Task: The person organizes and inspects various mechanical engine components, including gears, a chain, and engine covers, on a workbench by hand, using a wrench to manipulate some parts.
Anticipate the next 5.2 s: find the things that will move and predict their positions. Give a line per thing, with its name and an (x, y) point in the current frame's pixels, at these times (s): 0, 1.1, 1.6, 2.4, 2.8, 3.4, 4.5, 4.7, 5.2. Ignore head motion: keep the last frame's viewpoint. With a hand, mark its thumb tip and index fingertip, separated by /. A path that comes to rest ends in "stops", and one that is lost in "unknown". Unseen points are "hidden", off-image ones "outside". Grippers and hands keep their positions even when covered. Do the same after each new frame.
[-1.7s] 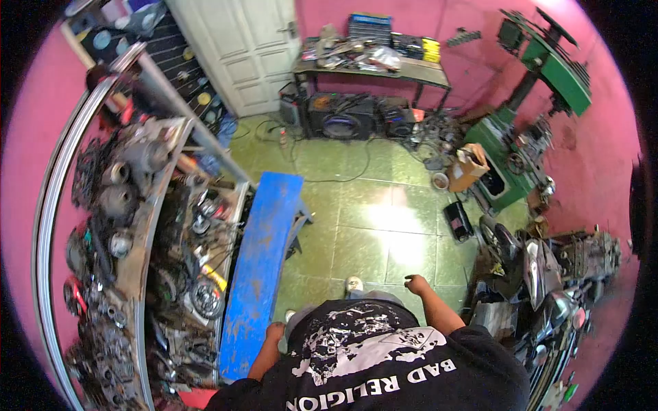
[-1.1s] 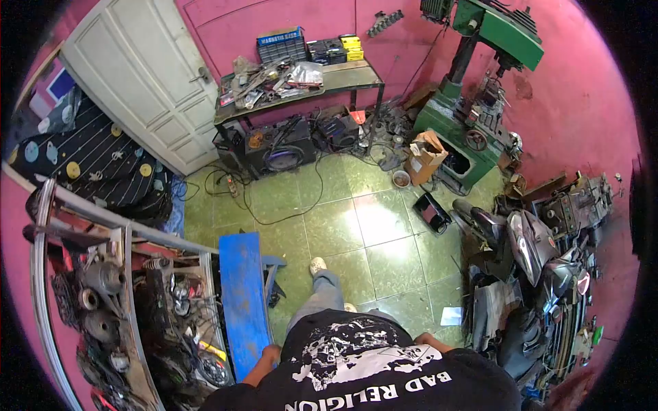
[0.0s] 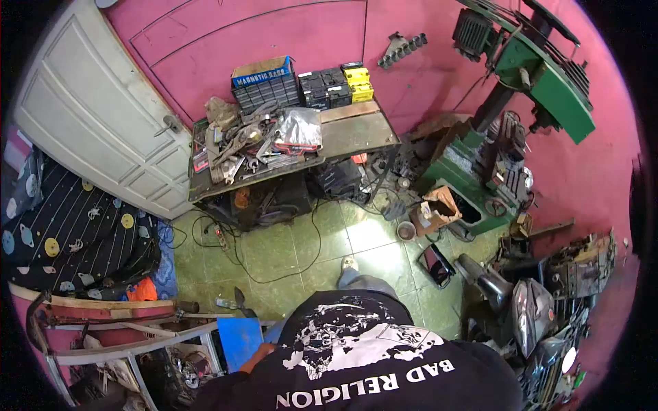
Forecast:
small dark rag: hidden hidden (333, 84) hidden hidden (306, 88) (331, 83) hidden hidden
left hand: (282, 331)/(280, 325) (307, 136)/(305, 127) (308, 102)/(306, 95) stops
right hand: (412, 342)/(409, 339) (359, 144)/(363, 143) (333, 85)/(334, 82) (314, 85)/(313, 85) (321, 95)/(321, 94) (308, 88)/(309, 87) (330, 83)/(333, 83) (332, 90)/(333, 90) (344, 93)/(345, 93)

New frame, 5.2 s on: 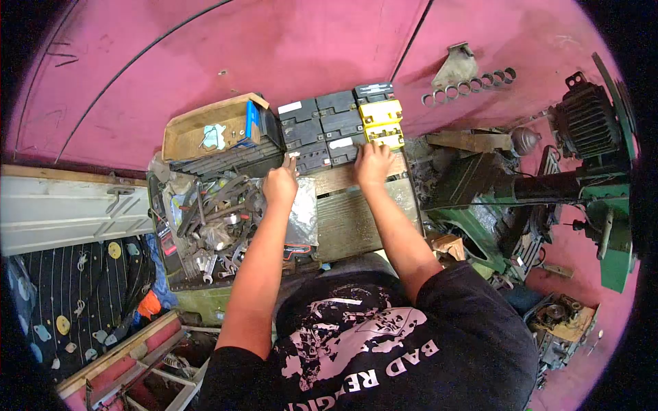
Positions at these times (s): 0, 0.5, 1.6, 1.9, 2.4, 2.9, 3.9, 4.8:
open cardboard box with blue side: (213, 130) (213, 130) (213, 130) (213, 130) (213, 130) (213, 130) (211, 131) (354, 211)
small dark rag: hidden hidden (383, 111) (393, 123) hidden hidden hidden hidden
left hand: (295, 174)/(294, 160) (295, 174)/(293, 158) (295, 173)/(294, 159) (294, 174)/(294, 160) (294, 173)/(295, 159) (296, 175)/(294, 160) (167, 157)/(166, 163) (324, 241)/(316, 235)
right hand: (357, 154)/(357, 152) (379, 148)/(380, 145) (385, 114)/(388, 114) (397, 118)/(400, 120) (386, 89)/(385, 88) (329, 143)/(332, 141) (239, 128)/(263, 120) (395, 217)/(399, 219)

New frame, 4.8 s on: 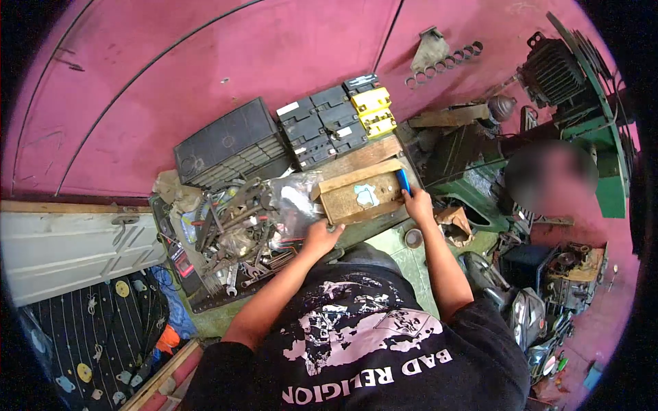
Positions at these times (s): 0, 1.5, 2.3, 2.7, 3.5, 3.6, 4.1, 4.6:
open cardboard box with blue side: (364, 193) (365, 165) stops
small dark rag: hidden (312, 128) (198, 139) (183, 144) (201, 144) (206, 147) (230, 126) (233, 129)
left hand: (343, 225)/(334, 223) (222, 194)/(210, 185) (218, 188)/(205, 169) (222, 187)/(208, 165) (223, 192)/(208, 166) (223, 191)/(208, 164) (208, 183)/(192, 163) (186, 176)/(184, 171)
right hand: (402, 192)/(406, 193) (311, 129)/(312, 124) (200, 137)/(202, 135) (185, 148)/(187, 144) (202, 137)/(201, 132) (207, 147)/(206, 144) (238, 129)/(238, 120) (204, 169)/(205, 159)

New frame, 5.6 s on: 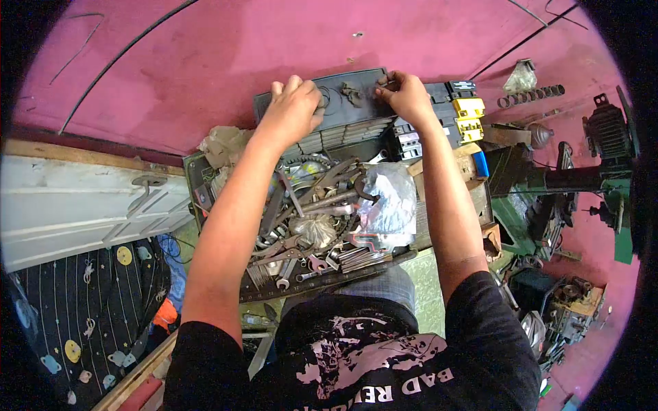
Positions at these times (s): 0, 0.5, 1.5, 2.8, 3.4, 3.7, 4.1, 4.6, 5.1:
small metal sprocket: (385, 85) (381, 88) (374, 95) stops
small dark rag: (352, 94) (350, 89) (271, 125) (283, 129) (268, 133) (267, 132) (274, 122) (289, 87) (264, 102)
left hand: (317, 114)/(315, 106) (296, 106)/(292, 91) (255, 120)/(256, 103) stops
right hand: (375, 93)/(379, 85) (361, 96)/(360, 82) (278, 122)/(277, 120) (291, 132)/(295, 128) (274, 136)/(274, 131) (274, 136)/(273, 133) (282, 128)/(279, 124) (295, 93)/(292, 91) (270, 98)/(272, 97)

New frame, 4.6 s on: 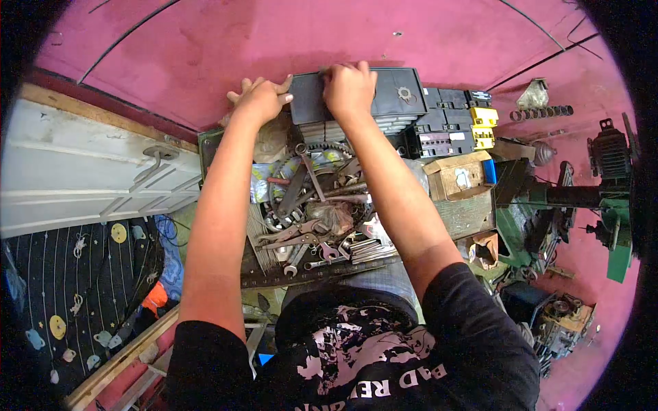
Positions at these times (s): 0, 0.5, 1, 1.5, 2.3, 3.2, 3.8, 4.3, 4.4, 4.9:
small dark rag: (326, 72) (298, 84) (294, 80) (307, 94) (368, 106) (405, 90) (438, 168) (434, 129) (435, 130) (441, 135)
left hand: (288, 98)/(292, 81) (289, 98)/(290, 82) (291, 99)/(285, 77) (291, 101)/(288, 78) (287, 98)/(282, 77) (285, 99)/(279, 80) (285, 99)/(272, 81) (303, 97)/(290, 82) (329, 101)/(325, 80) (343, 97)/(349, 90)
right hand: (332, 79)/(329, 76) (306, 80)/(307, 80) (297, 84)/(301, 76) (313, 100)/(312, 95) (375, 110)/(375, 109) (424, 93)/(420, 88) (441, 167)/(443, 164) (436, 129)/(441, 122) (426, 114)/(426, 101) (371, 93)/(366, 91)

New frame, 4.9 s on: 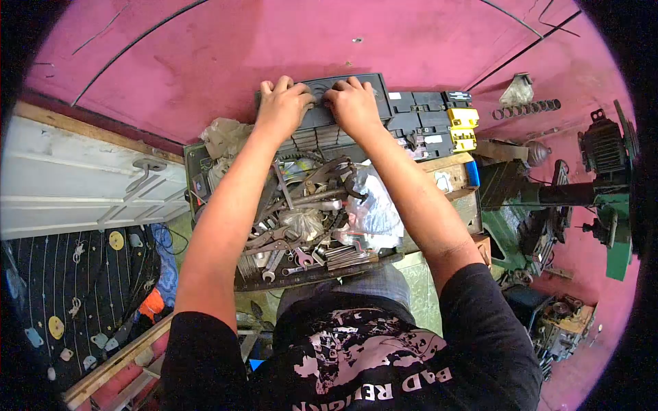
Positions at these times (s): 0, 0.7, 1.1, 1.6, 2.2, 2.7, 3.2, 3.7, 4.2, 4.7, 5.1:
bunch of thin dark rings: (317, 96) (272, 119) (274, 120) (274, 122) (274, 116) stops
small metal sprocket: (369, 94) (369, 94) (369, 94) (369, 94) (370, 91) (354, 96) (323, 113) (318, 115) (303, 118) (292, 120) (295, 119)
left hand: (305, 107)/(311, 100) (259, 134)/(263, 128) (264, 132)/(267, 117) (266, 133)/(267, 118) (298, 136)/(294, 118) (360, 115)/(352, 90) (321, 130)/(313, 114) (318, 143)/(315, 118) (312, 146)/(300, 122) (300, 151)/(288, 126) (301, 153)/(290, 128)
right hand: (333, 102)/(329, 100) (288, 125)/(284, 123) (288, 121)/(285, 110) (287, 124)/(285, 115) (372, 98)/(378, 87) (377, 104)/(376, 93) (352, 113)/(351, 110) (330, 116)/(325, 103) (312, 121)/(310, 107) (300, 122)/(299, 112) (306, 124)/(304, 114)

